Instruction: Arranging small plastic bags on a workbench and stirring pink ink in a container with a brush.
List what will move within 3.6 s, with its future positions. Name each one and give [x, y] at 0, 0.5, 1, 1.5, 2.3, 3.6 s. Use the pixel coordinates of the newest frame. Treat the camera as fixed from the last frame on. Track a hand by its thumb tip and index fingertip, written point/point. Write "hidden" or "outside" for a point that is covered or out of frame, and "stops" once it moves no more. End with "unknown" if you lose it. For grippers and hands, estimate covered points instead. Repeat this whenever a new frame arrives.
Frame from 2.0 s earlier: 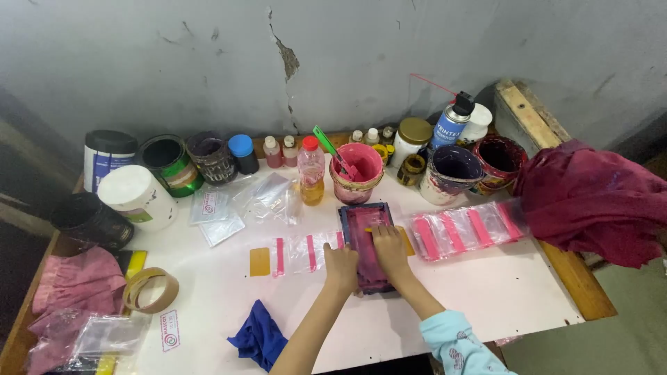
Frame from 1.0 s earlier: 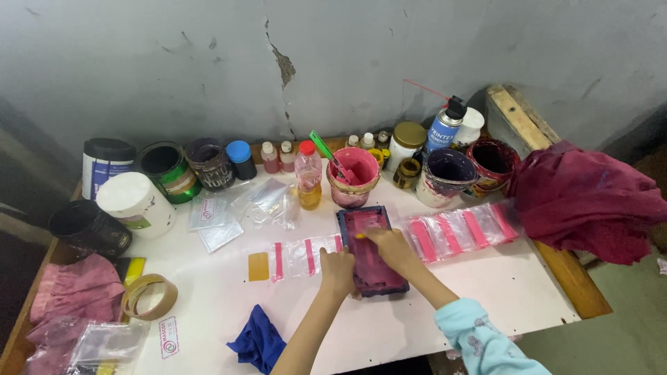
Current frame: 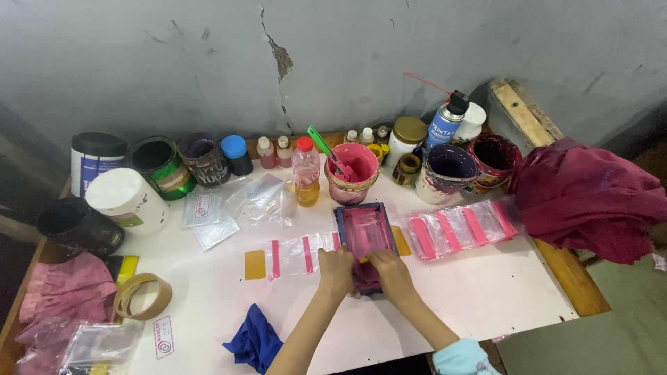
yellow squeegee: [366, 259] [374, 281] [375, 284] [373, 284] [377, 283] [384, 281]
left hand: [355, 295]/[346, 261] [358, 298]/[344, 265] [326, 267]/[322, 253] [322, 275]/[322, 255] stops
right hand: [375, 262]/[367, 257] [389, 291]/[375, 277] [362, 301]/[362, 285] [364, 289]/[361, 283] [361, 290]/[362, 283] [366, 287]/[367, 281]

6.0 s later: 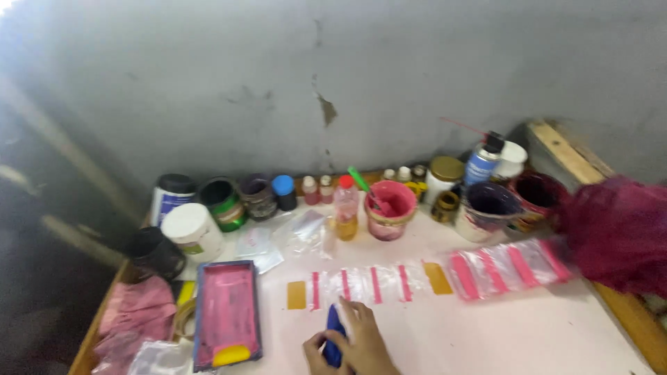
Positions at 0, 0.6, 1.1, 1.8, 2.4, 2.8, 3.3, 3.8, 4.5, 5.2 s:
blue cloth: [333, 335] [418, 328] [411, 333] [427, 318] [431, 318] [449, 316] [432, 326] [432, 327] [441, 271] [440, 273]
left hand: [344, 340]/[329, 335] [391, 300]/[392, 295] [387, 286]/[385, 288] [390, 289]/[386, 288] [389, 287]/[386, 287] [383, 287]/[385, 290] [389, 287]/[386, 285] [383, 286]/[395, 281] [439, 324]/[432, 299] [438, 325]/[429, 298]
right hand: [329, 331]/[339, 298] [412, 336]/[406, 321] [394, 331]/[389, 309] [411, 311]/[406, 296] [418, 320]/[408, 302] [440, 310]/[433, 290] [420, 322]/[413, 304] [420, 327]/[405, 310] [429, 266]/[414, 253] [430, 269]/[414, 256]

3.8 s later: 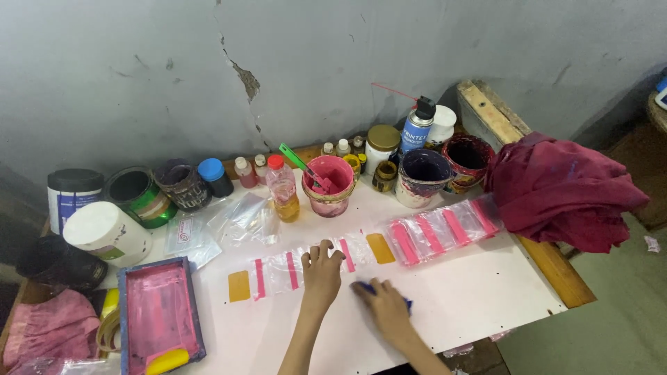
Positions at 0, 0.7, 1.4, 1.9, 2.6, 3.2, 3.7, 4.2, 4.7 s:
blue cloth: [381, 295] [386, 241] [385, 243] [377, 232] [388, 252] [391, 255] [395, 261] [392, 254] [398, 262]
left hand: [330, 265]/[341, 259] [387, 291]/[379, 269] [387, 291]/[377, 268] [388, 292]/[378, 268] [353, 238]/[348, 229] stops
right hand: [368, 299]/[353, 284] [373, 238]/[358, 228] [374, 241]/[359, 230] [371, 236]/[357, 220] [367, 263]/[363, 260] [368, 269]/[368, 266] [374, 279]/[367, 275] [369, 267]/[362, 264] [377, 271]/[366, 270]

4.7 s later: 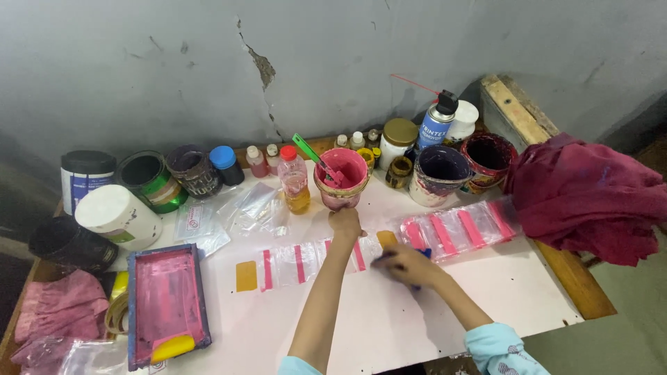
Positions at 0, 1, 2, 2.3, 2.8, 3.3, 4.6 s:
blue cloth: [409, 260] [375, 307] [360, 304] [379, 317] [367, 306] [375, 306] [426, 298]
left hand: [358, 233]/[354, 222] [352, 239]/[344, 234] [350, 248]/[338, 230] [350, 247]/[338, 229] [348, 242]/[342, 239] [341, 273]/[341, 267] [355, 275]/[352, 267]
right hand: [386, 269]/[374, 266] [367, 288]/[360, 271] [357, 286]/[354, 265] [357, 300]/[353, 286] [343, 298]/[339, 288] [356, 298]/[351, 278] [410, 289]/[409, 267]

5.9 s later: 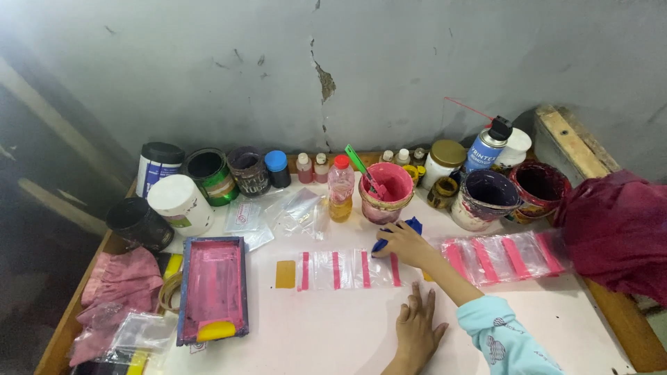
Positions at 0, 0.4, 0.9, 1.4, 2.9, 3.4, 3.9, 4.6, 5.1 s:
blue cloth: [397, 235] [384, 237] [387, 229] [380, 227] [379, 230] [375, 235] [382, 233] [390, 227] [379, 231]
left hand: [446, 323]/[431, 290] [446, 323]/[431, 290] [420, 304]/[408, 279] [344, 319]/[345, 283] [345, 313]/[344, 283] [344, 321]/[347, 282] [354, 319]/[357, 282] stops
right hand: [389, 249]/[374, 257] [376, 248]/[356, 253] [377, 237]/[357, 239] [369, 244]/[353, 242] [370, 248]/[354, 251] [365, 243]/[345, 244] [373, 250]/[355, 253] [378, 243]/[365, 242] [367, 247]/[353, 247]

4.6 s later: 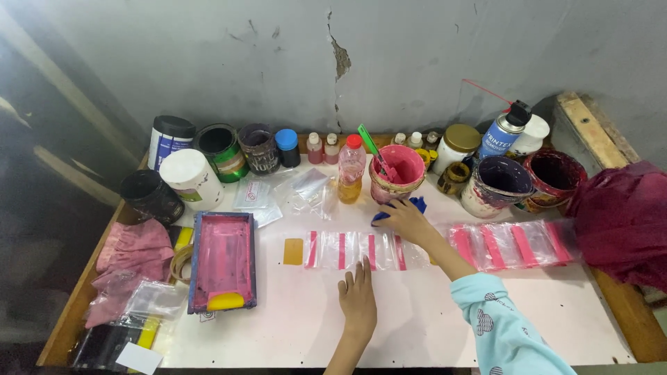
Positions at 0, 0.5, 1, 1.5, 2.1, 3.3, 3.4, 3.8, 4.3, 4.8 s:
blue cloth: [400, 210] [390, 213] [389, 211] [371, 214] [369, 306] [399, 307] [424, 307] [416, 316] [408, 317] [388, 326]
left hand: [360, 298]/[364, 258] [361, 299]/[364, 259] [360, 301]/[362, 260] [356, 308]/[366, 267] [310, 287]/[307, 278] [353, 290]/[343, 281] [341, 288]/[332, 280] [357, 290]/[354, 283] [301, 246]/[296, 245] [303, 230]/[302, 230]
right hand: [388, 225]/[374, 224] [377, 229]/[362, 228] [378, 223]/[361, 225] [359, 222]/[344, 224] [357, 292]/[351, 278] [388, 297]/[378, 274] [412, 294]/[407, 272] [403, 294]/[402, 281] [387, 322]/[373, 303] [427, 229]/[424, 227]

